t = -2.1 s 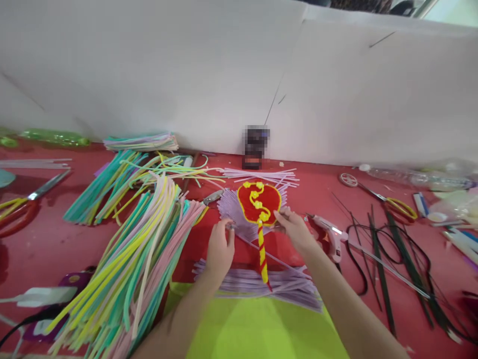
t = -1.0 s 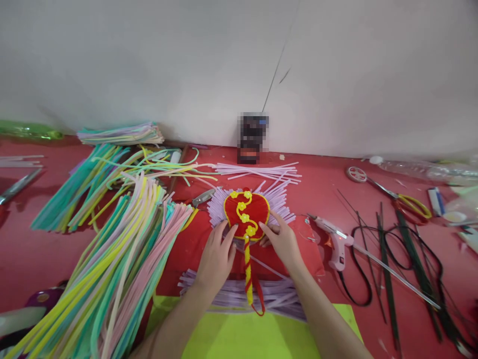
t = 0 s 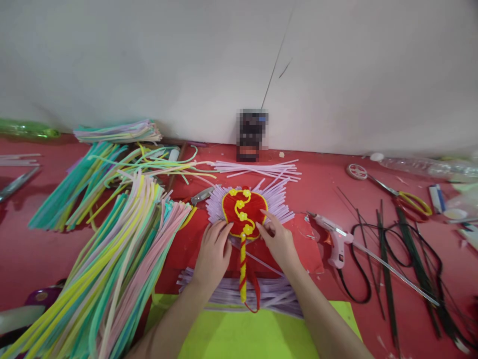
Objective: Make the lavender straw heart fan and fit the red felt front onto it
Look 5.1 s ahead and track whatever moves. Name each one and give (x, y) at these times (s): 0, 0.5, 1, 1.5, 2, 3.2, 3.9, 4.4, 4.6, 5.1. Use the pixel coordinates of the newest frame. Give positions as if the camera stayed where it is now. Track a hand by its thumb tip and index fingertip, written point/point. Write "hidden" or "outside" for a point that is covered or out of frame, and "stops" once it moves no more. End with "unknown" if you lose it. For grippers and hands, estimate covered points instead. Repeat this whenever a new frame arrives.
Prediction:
red fan with yellow flowers and tassel: (245, 213) (246, 226) (251, 245) (251, 245) (251, 245) (251, 245) (251, 245) (251, 245) (251, 245) (248, 222)
bundle of lavender pipe cleaners: (242, 291) (242, 291) (242, 291) (242, 291) (242, 291) (246, 308) (253, 294) (262, 233) (258, 242) (340, 178)
left hand: (225, 240)/(233, 225) (222, 240)/(232, 225) (210, 232)/(208, 224) (202, 228)/(203, 221) (208, 237)/(211, 224) (212, 306)/(221, 300) (215, 297)/(228, 293) (233, 238)/(236, 233) (214, 237)/(226, 234) (242, 251)/(247, 230)
right hand: (259, 224)/(260, 212) (271, 222)/(268, 218) (270, 215)/(270, 211) (296, 238)/(294, 234) (261, 262)/(257, 264) (275, 312)/(266, 296) (300, 290)/(293, 291) (287, 237)/(288, 237) (283, 248)/(281, 247) (327, 194)/(328, 206)

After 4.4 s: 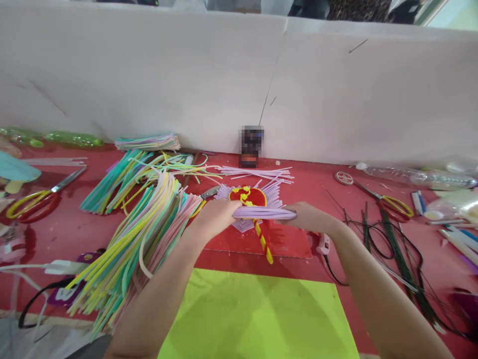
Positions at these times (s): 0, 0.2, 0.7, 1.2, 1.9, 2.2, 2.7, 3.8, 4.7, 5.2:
red fan with yellow flowers and tassel: (249, 198) (249, 198) (246, 204) (247, 204) (247, 204) (247, 204) (247, 204) (278, 188) (305, 204) (308, 214)
bundle of lavender pipe cleaners: (257, 212) (253, 218) (318, 176) (301, 178) (295, 179) (300, 172) (297, 182) (291, 194) stops
left hand: (235, 216)/(238, 214) (220, 216)/(230, 215) (242, 230)/(245, 212) (242, 234)/(248, 219) (242, 234)/(248, 219) (242, 234)/(247, 219) (242, 233)/(247, 219) (235, 231)/(237, 226) (263, 258)/(259, 243) (262, 251)/(257, 258)
right hand: (277, 220)/(279, 222) (273, 227)/(273, 228) (311, 190)/(314, 201) (309, 192)/(312, 196) (304, 189)/(310, 189) (312, 186)/(314, 184) (299, 194)/(307, 186) (273, 229)/(273, 233) (264, 240)/(269, 238) (275, 235)/(272, 233)

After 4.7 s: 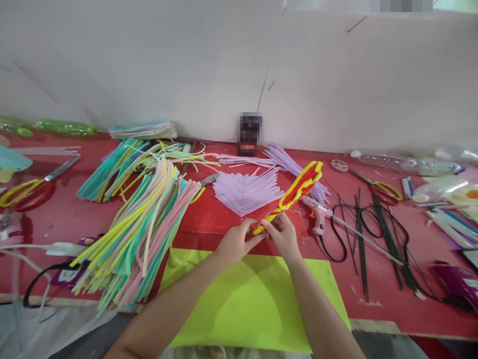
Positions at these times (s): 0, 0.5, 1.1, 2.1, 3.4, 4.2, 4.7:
red fan with yellow flowers and tassel: (302, 184) (305, 193) (316, 191) (305, 197) (266, 203) (246, 218) (243, 217)
lavender pipe cleaner heart: (245, 191) (245, 191) (245, 191) (245, 187) (237, 218) (243, 221) (244, 220)
left hand: (261, 237)/(258, 225) (261, 229)/(257, 237) (260, 280)/(249, 297) (253, 222)/(247, 206) (235, 249)/(241, 254) (229, 266)/(227, 278) (221, 229)/(223, 212)
right hand: (263, 220)/(267, 219) (273, 215)/(270, 215) (317, 229)/(309, 236) (307, 247)/(304, 248) (262, 236)/(258, 239) (238, 244)/(240, 253) (242, 249)/(245, 257)

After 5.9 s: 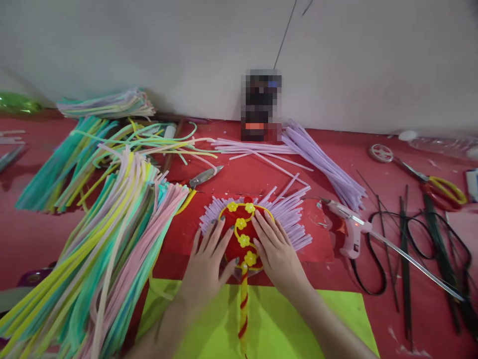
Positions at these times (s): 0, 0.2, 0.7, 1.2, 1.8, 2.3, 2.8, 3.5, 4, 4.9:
red fan with yellow flowers and tassel: (246, 235) (246, 235) (245, 236) (247, 238) (249, 239) (247, 252) (250, 256) (250, 259) (250, 262) (248, 271)
left hand: (231, 256)/(232, 229) (232, 257)/(233, 230) (232, 258)/(233, 230) (234, 262)/(231, 230) (234, 263)/(228, 229) (228, 264)/(230, 249) (233, 277)/(231, 244) (233, 284)/(233, 250) (232, 287)/(233, 251) (220, 298)/(232, 267)
right hand: (258, 241)/(254, 218) (258, 241)/(254, 216) (258, 241)/(253, 218) (262, 239)/(264, 214) (275, 233)/(276, 214) (275, 243)/(273, 225) (276, 250)/(275, 248) (277, 251)/(272, 244) (277, 252)/(272, 245) (277, 254)/(269, 250)

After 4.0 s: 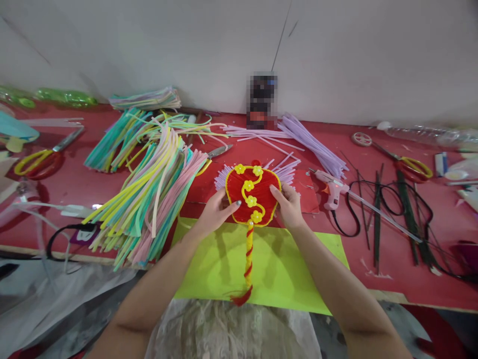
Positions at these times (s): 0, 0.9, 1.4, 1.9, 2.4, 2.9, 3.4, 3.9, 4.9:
red fan with yellow flowers and tassel: (252, 195) (251, 198) (313, 213) (312, 214) (311, 214) (308, 218) (264, 185) (253, 188) (254, 188)
left hand: (241, 203)/(241, 189) (234, 200)/(240, 197) (246, 211)/(248, 211) (248, 212)/(249, 214) (249, 214)/(249, 214) (273, 242)/(269, 234) (263, 227)/(255, 229) (256, 213)/(249, 226) (259, 223)/(249, 223)
right hand: (272, 188)/(269, 189) (271, 187)/(267, 191) (277, 187)/(278, 195) (273, 187)/(279, 200) (273, 188)/(279, 200) (272, 185)/(281, 198) (280, 182)/(268, 185) (261, 190)/(256, 188) (265, 191)/(257, 189)

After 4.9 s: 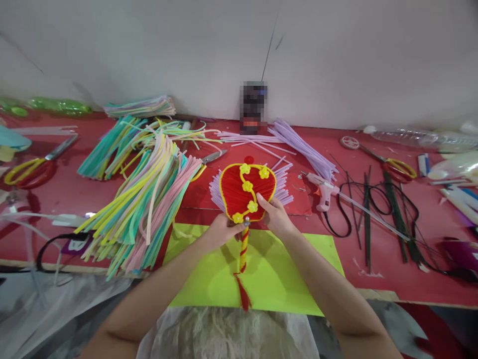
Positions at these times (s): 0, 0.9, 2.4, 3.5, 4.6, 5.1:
red fan with yellow flowers and tassel: (247, 192) (252, 195) (265, 190) (249, 195) (247, 194) (268, 189)
left hand: (253, 227)/(243, 227) (247, 218)/(242, 220) (244, 222)/(239, 226) (229, 184)/(229, 179) (226, 184)/(226, 178) (235, 191)/(236, 175)
right hand: (257, 195)/(250, 193) (270, 185)/(265, 182) (282, 182)/(277, 181) (266, 184)/(266, 182) (267, 186)/(267, 184) unknown

